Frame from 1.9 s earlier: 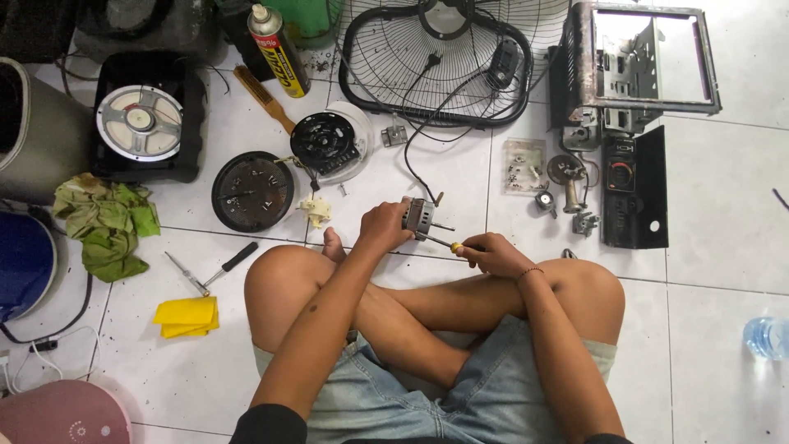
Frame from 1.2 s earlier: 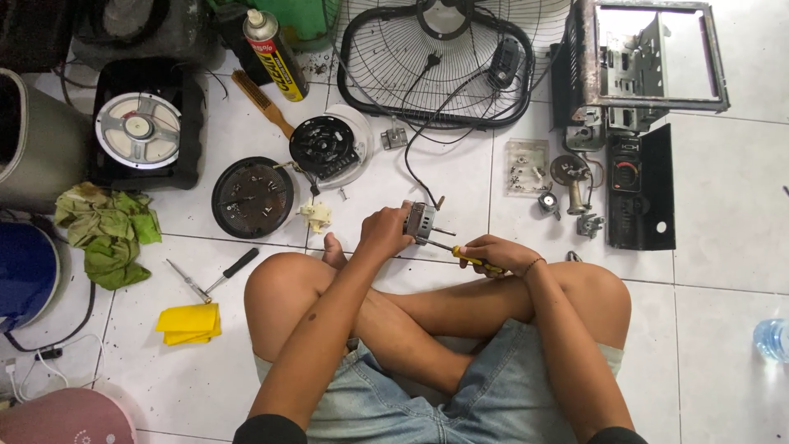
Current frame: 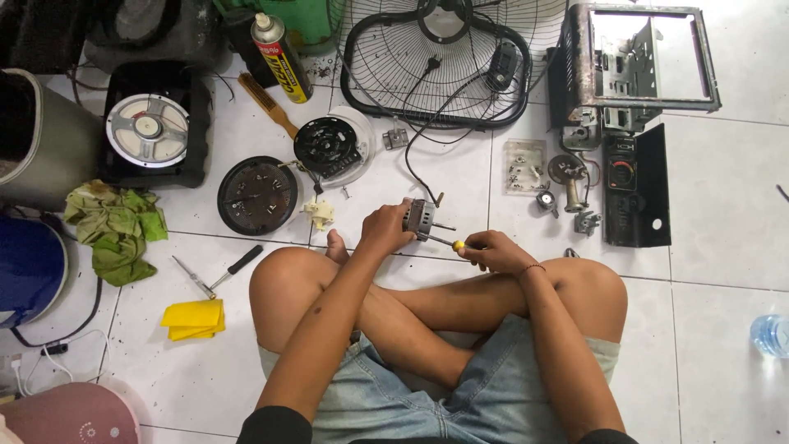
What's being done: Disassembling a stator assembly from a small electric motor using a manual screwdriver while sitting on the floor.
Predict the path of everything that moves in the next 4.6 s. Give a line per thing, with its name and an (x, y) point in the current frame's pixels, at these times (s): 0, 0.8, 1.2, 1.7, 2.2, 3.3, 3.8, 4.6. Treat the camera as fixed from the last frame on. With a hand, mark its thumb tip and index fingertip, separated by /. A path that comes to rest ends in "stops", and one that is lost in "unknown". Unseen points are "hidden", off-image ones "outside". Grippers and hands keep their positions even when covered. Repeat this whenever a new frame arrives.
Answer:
right hand: (462, 252)/(466, 259) (463, 249)/(469, 247) (457, 248)/(464, 245) (460, 240)/(464, 263) (458, 243)/(465, 247) (460, 249)/(465, 248) (461, 243)/(468, 259) (460, 237)/(467, 256)

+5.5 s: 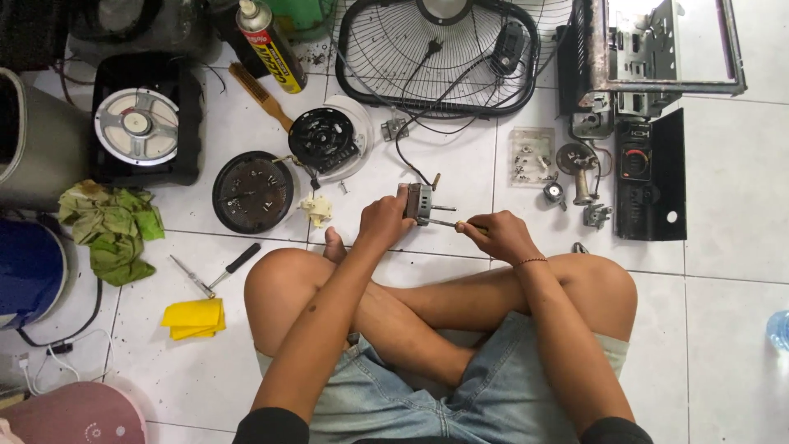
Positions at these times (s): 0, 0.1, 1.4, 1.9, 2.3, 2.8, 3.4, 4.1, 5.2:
small metal electric motor: (417, 203) (416, 202) (420, 204) (422, 204) (423, 201) (419, 200) (425, 197) (431, 199) (437, 198)
yellow and black screwdriver: (462, 227) (462, 225) (464, 227) (466, 226) (461, 241) (462, 232) (477, 220) (482, 223) (488, 221)
left hand: (410, 223)/(401, 187) (410, 222)/(401, 187) (411, 223)/(402, 187) (414, 224)/(406, 186) (410, 213)/(403, 208) (411, 219)/(403, 218) (417, 214)/(408, 218) (422, 207)/(413, 217) (433, 216)/(423, 215)
right hand: (462, 225)/(469, 230) (463, 227)/(468, 228) (468, 231)/(469, 225) (466, 233)/(473, 228) (472, 234)/(478, 247) (477, 236)/(473, 231) (486, 214)/(489, 229) (492, 220)/(496, 235) (497, 218)/(499, 228)

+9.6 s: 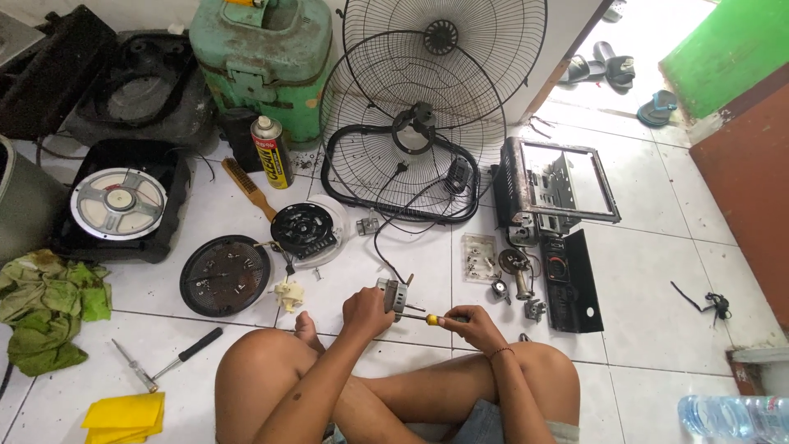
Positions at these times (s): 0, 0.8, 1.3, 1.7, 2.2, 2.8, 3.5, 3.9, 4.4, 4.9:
right hand: (439, 323)/(445, 326) (447, 307)/(447, 321) (447, 308)/(448, 327) (454, 302)/(450, 319) (446, 311)/(453, 331) (447, 311)/(449, 321) (445, 313)/(450, 329) (443, 315)/(447, 308) (447, 305)/(447, 318) (444, 315)/(449, 326)

